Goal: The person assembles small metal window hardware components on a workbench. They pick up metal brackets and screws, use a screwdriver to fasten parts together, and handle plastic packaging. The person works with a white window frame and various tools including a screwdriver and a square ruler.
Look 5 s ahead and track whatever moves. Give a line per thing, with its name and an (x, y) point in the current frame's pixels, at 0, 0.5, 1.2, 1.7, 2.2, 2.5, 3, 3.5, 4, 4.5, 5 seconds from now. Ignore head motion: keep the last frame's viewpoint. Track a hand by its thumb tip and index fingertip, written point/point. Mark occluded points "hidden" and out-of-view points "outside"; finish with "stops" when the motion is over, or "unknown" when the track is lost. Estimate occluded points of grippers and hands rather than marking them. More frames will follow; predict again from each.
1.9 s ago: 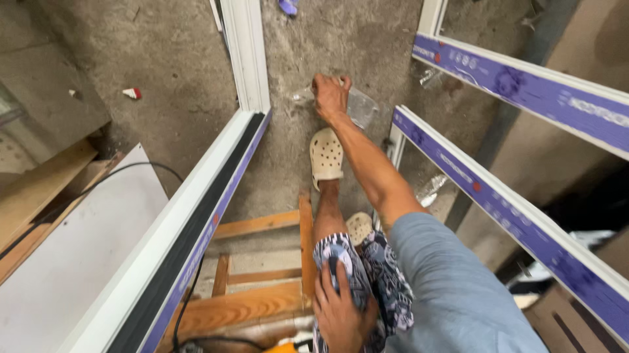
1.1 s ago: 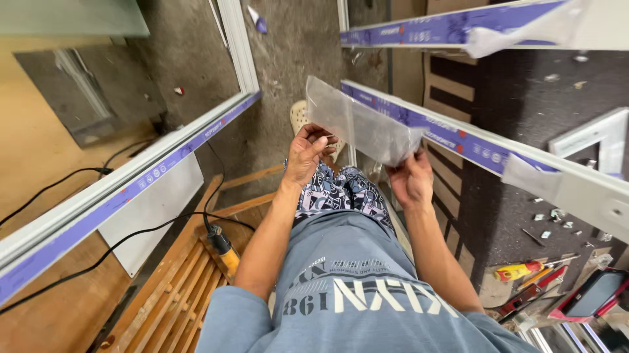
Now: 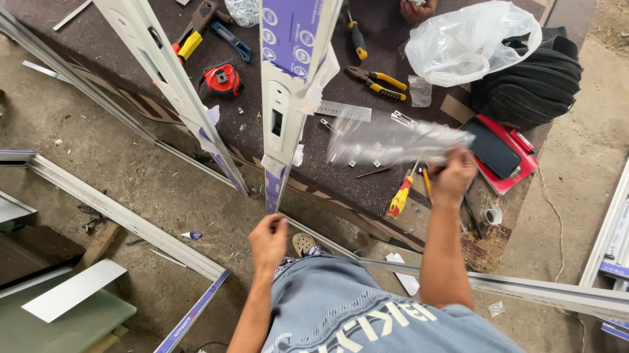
long clear plastic bag: (393, 140) (398, 28) (386, 48) (386, 48) (402, 32) (402, 9) (401, 20) hidden hidden hidden hidden
bunch of long metal brackets: (403, 120) (403, 120) (403, 120) (403, 120) (403, 120) (403, 120) (403, 120) (403, 120) (403, 120) (403, 120) (391, 145)
long metal bracket: (327, 126) (327, 126) (327, 126) (327, 126) (327, 126) (327, 126) (327, 126) (328, 134) (329, 142) (418, 147) (397, 170)
left hand: (284, 220)/(282, 216) (278, 278)/(277, 284) (262, 289)/(262, 293) (253, 243)/(241, 237) (259, 250)/(250, 251) (281, 234)/(274, 238) (243, 262)/(243, 270) (245, 267)/(249, 277) (235, 260)/(229, 258) (243, 251)/(241, 240) (305, 231)/(311, 221)
right hand: (455, 148)/(445, 153) (435, 64)/(433, 65) (385, 137)/(387, 118) (325, 255)/(328, 239) (400, 52)/(414, 29) (380, 40)/(384, 20) (381, 50)/(389, 38) (319, 189)/(321, 183) (327, 141)/(330, 135) (411, 149)/(422, 139) (388, 159)/(395, 155)

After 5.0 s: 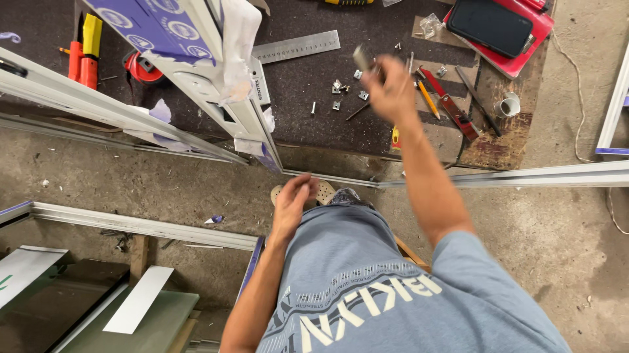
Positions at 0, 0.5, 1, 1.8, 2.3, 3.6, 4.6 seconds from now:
small clear zip bag: outside outside outside (380, 81) (354, 140) (341, 140) (359, 131)
bunch of long metal brackets: (366, 61) (325, 154) (321, 160) (311, 177) (318, 140) (309, 147) (324, 137)
long metal bracket: (379, 93) (356, 147) hidden hidden hidden hidden hidden
left hand: (305, 187)/(307, 173) (312, 139)/(317, 129) (319, 152)/(319, 140) (317, 163)/(319, 155) (345, 138)/(343, 128) (330, 139)/(325, 147) (340, 132)/(342, 136)
right hand: (367, 76)/(375, 67) (351, 159)/(352, 134) (361, 108)/(358, 102) (389, 89)/(388, 73) (364, 142)/(359, 129) (350, 143)/(346, 126) (367, 130)/(369, 108)

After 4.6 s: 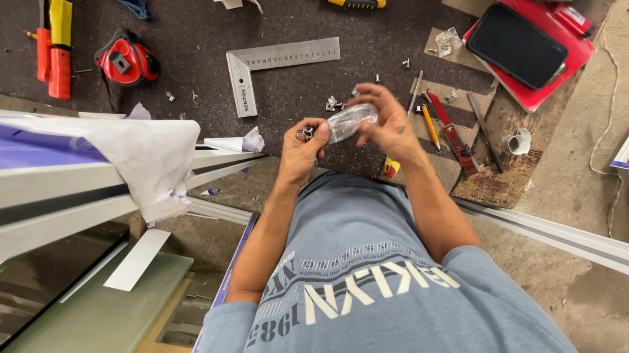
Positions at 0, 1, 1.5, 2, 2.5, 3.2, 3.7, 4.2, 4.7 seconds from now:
small clear zip bag: (350, 122) (390, 42) (390, 42) (390, 42) (390, 42) (390, 42) (390, 42) (386, 44) (360, 48)
bunch of long metal brackets: (306, 133) (318, 141) (329, 147) (342, 145) (332, 138) (303, 112) (290, 98) (314, 89) (325, 82)
red saw-blade knife: (451, 133) (451, 133) (488, 94) (462, 95) (452, 61) (401, 108) stops
yellow and red screwdriver: (393, 163) (393, 163) (393, 163) (393, 163) (449, 73) (406, 123) stops
left hand: (325, 126)/(329, 128) (314, 135)/(320, 119) (335, 140)/(333, 135) (345, 140)/(347, 130) (338, 134)/(334, 113) (308, 113)/(298, 91) (296, 98)/(282, 76) (318, 96)/(313, 76) (320, 95)/(317, 65)
right hand: (357, 127)/(362, 96) (339, 144)/(334, 134) (437, 130)/(442, 118) (409, 134)/(439, 109) (392, 112)/(412, 87) (445, 71)/(459, 62) (315, 115)/(319, 103) (374, 70)/(376, 70) (366, 54)/(365, 49)

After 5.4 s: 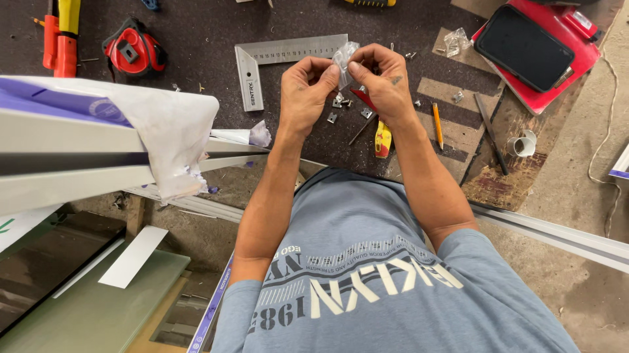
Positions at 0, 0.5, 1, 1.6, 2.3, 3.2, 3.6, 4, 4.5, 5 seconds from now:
small clear zip bag: (345, 61) (346, 71) (351, 70) (351, 64) (327, 67) stops
small crumpled screw packet: (455, 42) (455, 42) (455, 42) (455, 42) (455, 42) (401, 77) (388, 87) (392, 87) (301, 52) (301, 52)
left hand: (338, 69)/(338, 68) (334, 67)/(335, 62) (343, 65)/(343, 54) (343, 60)/(341, 50) (321, 73)/(315, 59) (308, 127)/(305, 115) (377, 89)/(377, 80) (384, 83)/(385, 72) (305, 107)/(299, 87) (322, 147)/(319, 132)
right hand: (350, 67)/(350, 65) (370, 66)/(372, 51) (410, 45)/(368, 40) (364, 58)/(365, 50) (360, 71)/(359, 58) (406, 78)/(410, 69) (399, 79)/(396, 78) (414, 78)/(395, 81) (394, 101)/(403, 85) (398, 87)/(402, 85)

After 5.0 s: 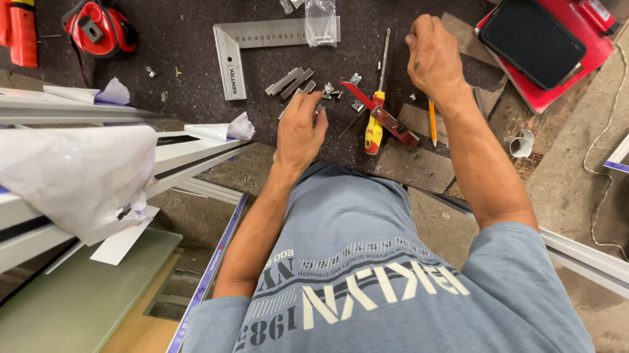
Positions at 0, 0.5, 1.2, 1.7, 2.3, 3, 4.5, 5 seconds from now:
red saw-blade knife: (380, 114) (380, 114) (407, 81) (436, 48) (451, 69) stops
yellow and red screwdriver: (376, 113) (376, 113) (376, 113) (435, 90) stops
orange pencil: (432, 122) (432, 122) (442, 119) (449, 117) (449, 114) stops
small square metal clip: (356, 106) (356, 106) (356, 106) (356, 106) (359, 100) (363, 92) (363, 107) (363, 110)
left hand: (324, 113)/(321, 95) (347, 97)/(341, 87) (365, 74)/(366, 53) (358, 71)/(359, 57) (366, 93)/(367, 89) (360, 102)/(360, 89) (360, 117)/(349, 92) (361, 121)/(349, 96)
right hand: (412, 41)/(417, 38) (474, 25)/(460, 36) (399, 57)/(402, 47) (424, 44)/(425, 35) (393, 53)/(395, 50) (367, 98)/(369, 91) (371, 108)/(373, 107) (369, 101)/(370, 111)

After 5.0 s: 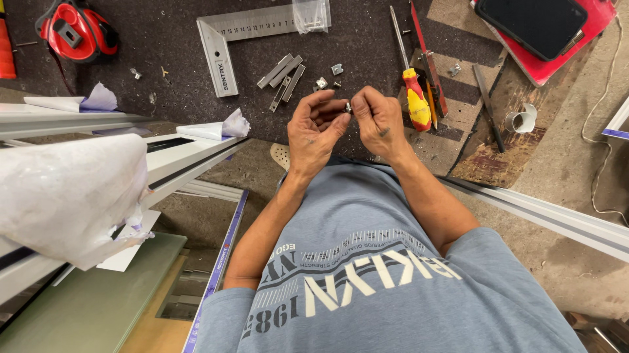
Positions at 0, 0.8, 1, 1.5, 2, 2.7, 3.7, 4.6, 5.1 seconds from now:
small square metal clip: (348, 106) (348, 106) (346, 105) (347, 107) (344, 106) (343, 109) (364, 85) (359, 98) (348, 117)
left hand: (346, 118)/(332, 92) (346, 117)/(331, 90) (344, 116)/(329, 90) (345, 117)/(330, 91) (342, 117)/(327, 93) (342, 120)/(328, 95) (333, 124)/(331, 111) (357, 106)/(355, 95) (346, 117)/(342, 123)
right hand: (353, 97)/(355, 106) (359, 93)/(353, 106) (355, 104)/(356, 106) (356, 97)/(353, 102) (351, 107)/(351, 107) (352, 109)/(351, 107) (382, 98)/(381, 97) (359, 107)/(359, 95) (349, 123)/(350, 109)

